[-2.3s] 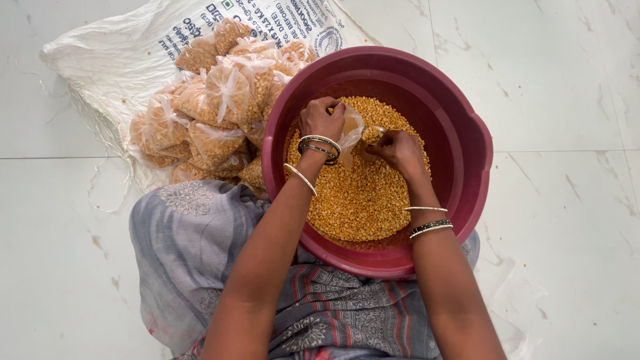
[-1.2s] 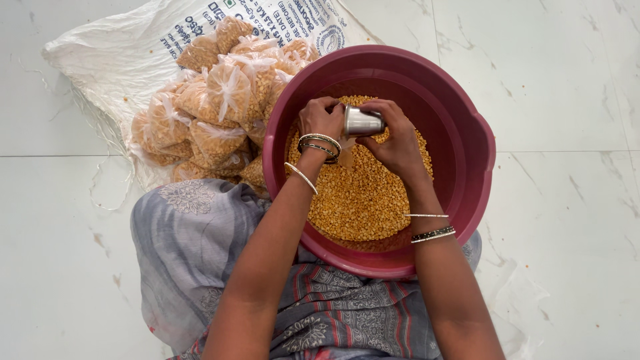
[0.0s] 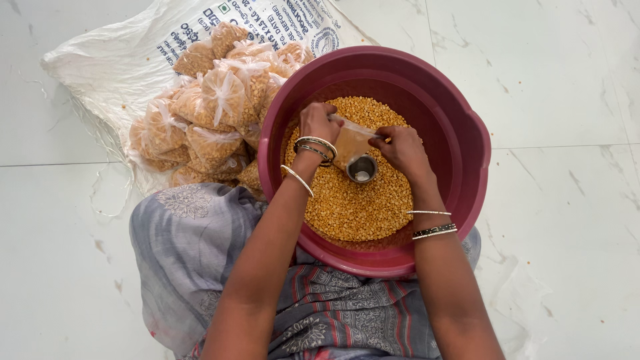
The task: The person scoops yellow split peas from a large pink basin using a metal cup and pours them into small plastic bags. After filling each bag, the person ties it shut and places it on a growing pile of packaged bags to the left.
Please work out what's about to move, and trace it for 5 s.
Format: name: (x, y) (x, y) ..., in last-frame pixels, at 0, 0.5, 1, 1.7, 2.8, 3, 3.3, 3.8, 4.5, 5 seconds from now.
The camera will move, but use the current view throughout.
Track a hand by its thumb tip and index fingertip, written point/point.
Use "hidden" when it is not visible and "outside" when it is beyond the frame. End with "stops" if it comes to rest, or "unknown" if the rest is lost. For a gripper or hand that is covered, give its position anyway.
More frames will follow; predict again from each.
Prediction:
small clear plastic bag: (351, 141) (348, 144) (343, 151) (361, 148) (354, 149) (354, 148) (341, 145) (345, 149) (349, 151) (350, 113)
left hand: (339, 119)/(337, 111) (340, 115)/(343, 125) (350, 122)/(351, 134) (369, 127)/(359, 124) (348, 131)/(351, 107) (347, 137)/(350, 112) (339, 124)/(335, 111) (343, 132)/(340, 127) (348, 148)/(342, 135) (345, 104)/(338, 105)
right hand: (371, 141)/(373, 136) (363, 158)/(364, 149) (351, 136)/(352, 129) (373, 116)/(371, 117) (352, 137)/(353, 120) (351, 137)/(356, 122) (349, 132)/(361, 120) (350, 134)/(355, 130) (368, 131)/(368, 131) (377, 108)/(380, 107)

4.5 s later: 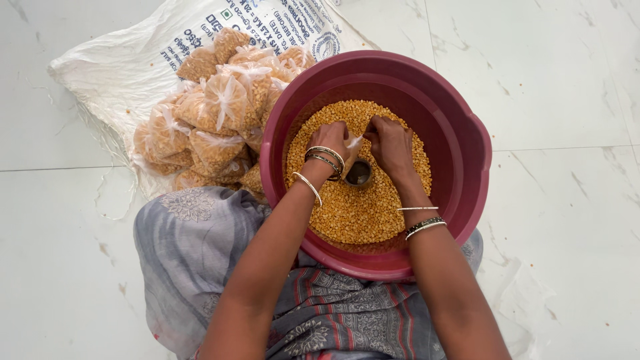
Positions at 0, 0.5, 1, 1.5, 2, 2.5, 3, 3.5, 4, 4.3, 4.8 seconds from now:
small clear plastic bag: (351, 152) (352, 114) (274, 62) (280, 75) stops
small clear plastic bag: hidden hidden hidden hidden hidden hidden hidden hidden hidden (248, 188) (303, 125)
left hand: (350, 149)/(344, 136) (347, 105)/(339, 106) (282, 69)/(280, 78) (289, 81)/(279, 69) (266, 118)/(272, 111) (282, 216)/(283, 214) (290, 221)/(287, 215) (300, 214)/(299, 210) (276, 220)/(275, 218) (243, 190)/(242, 182) (294, 116)/(291, 119)
right hand: (370, 132)/(370, 132) (379, 109)/(381, 108) (373, 113)/(376, 112) (369, 117)/(371, 118) (369, 121)/(372, 120) (366, 125)/(369, 124) (365, 127)/(369, 124) (365, 126)/(368, 124) (364, 129)/(369, 126) (364, 130)/(368, 129) (352, 132)/(352, 125)

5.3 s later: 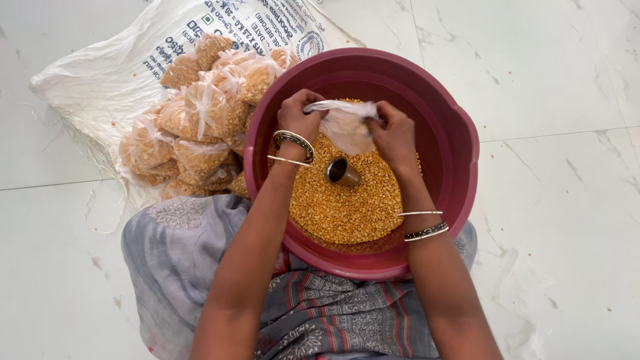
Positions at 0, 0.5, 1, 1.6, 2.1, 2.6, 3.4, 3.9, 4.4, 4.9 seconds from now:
small metal cup: (342, 172) (342, 172) (342, 172) (342, 172) (342, 172) (342, 172) (337, 175) (314, 182) (351, 118) (373, 107)
small clear plastic bag: (347, 123) (352, 133) (344, 117) (345, 125) (344, 111) (343, 120) (328, 102) (329, 101) (321, 90) (330, 104)
left hand: (329, 106)/(326, 99) (342, 121)/(336, 112) (325, 113)/(320, 109) (329, 115)/(331, 112) (333, 119)/(330, 114) (332, 112)/(332, 116) (300, 89)/(312, 91) (302, 88)/(312, 87) (296, 85)/(305, 83) (303, 86)/(313, 88)
right hand: (365, 115)/(363, 111) (370, 116)/(369, 109) (365, 110)/(368, 110) (350, 132)/(354, 121) (357, 120)/(362, 118) (360, 120)/(357, 118) (342, 188)/(334, 167) (310, 201)/(312, 187) (352, 134)/(357, 120) (365, 126)/(383, 87)

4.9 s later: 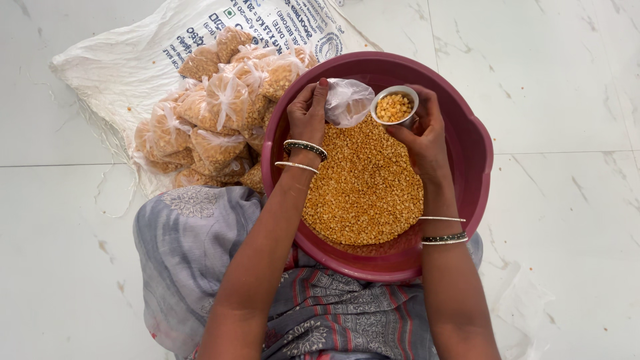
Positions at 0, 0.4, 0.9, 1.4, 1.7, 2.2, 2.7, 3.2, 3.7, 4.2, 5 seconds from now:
small metal cup: (395, 107) (374, 124) (363, 142) (378, 128) (368, 171) (350, 169) (368, 134) (367, 125) (361, 119) (375, 137) (360, 179)
small clear plastic bag: (348, 102) (349, 119) (345, 142) (351, 145) (342, 124) (340, 124) (343, 129) (340, 129) (340, 130) (343, 142) (355, 136)
left hand: (323, 82)/(331, 85) (345, 92)/(352, 101) (344, 125)/(345, 120) (344, 123)/(342, 120) (335, 104)/(333, 102) (331, 103)/(331, 100) (335, 110)/(333, 106) (332, 108)/(331, 104) (330, 108)/(329, 106) (340, 130)/(341, 126) (333, 125)/(335, 113)
right hand: (384, 126)/(405, 88) (367, 145)/(376, 109) (357, 161)/(354, 124) (367, 131)/(381, 104) (350, 174)/(366, 156) (340, 165)/(355, 166) (357, 146)/(370, 137) (358, 143)/(375, 103) (353, 139)/(358, 106) (373, 132)/(375, 116) (381, 129)/(383, 128)

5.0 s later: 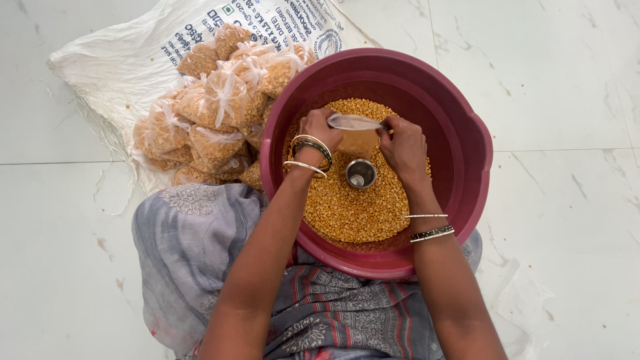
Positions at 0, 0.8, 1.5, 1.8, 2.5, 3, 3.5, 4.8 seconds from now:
small clear plastic bag: (355, 135) (340, 155) (362, 155) (364, 161) (361, 160) (354, 152) (344, 147) (347, 153)
left hand: (333, 124)/(335, 112) (342, 121)/(344, 127) (367, 125)/(361, 124) (366, 146)/(359, 137) (361, 138)/(357, 130) (348, 133)/(348, 116) (345, 128)/(343, 120) (350, 155)/(341, 138)
right hand: (381, 129)/(383, 128) (344, 144)/(344, 136) (373, 120)/(370, 122) (371, 129)/(367, 128) (365, 139)/(362, 130) (353, 140)/(358, 125) (351, 132)/(360, 119) (361, 134)/(362, 136)

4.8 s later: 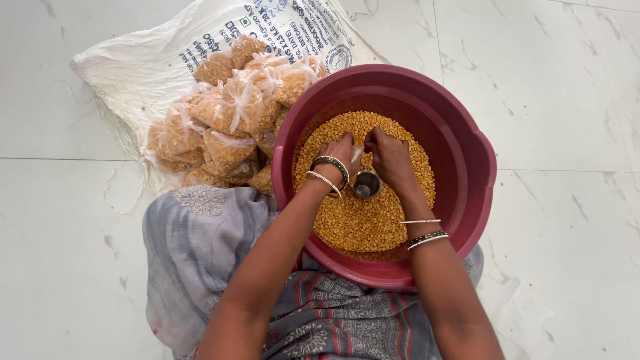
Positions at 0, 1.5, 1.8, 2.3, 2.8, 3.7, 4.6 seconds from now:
small clear plastic bag: (354, 160) (261, 74) stops
small clear plastic bag: hidden hidden hidden hidden (248, 162) (366, 128) (392, 131)
small clear plastic bag: hidden hidden hidden hidden (257, 178) (238, 175) (238, 175)
left hand: (356, 162)/(349, 145) (267, 170)/(272, 168) (286, 225)/(292, 229) (284, 228)/(287, 228) (227, 150)/(231, 144) (365, 115)/(348, 113) (362, 137)/(362, 128)
right hand: (369, 142)/(369, 144) (392, 125)/(393, 123) (389, 125)/(390, 123) (387, 129)/(388, 127) (383, 135)/(384, 132) (376, 129)/(378, 128) (413, 120)/(420, 124)

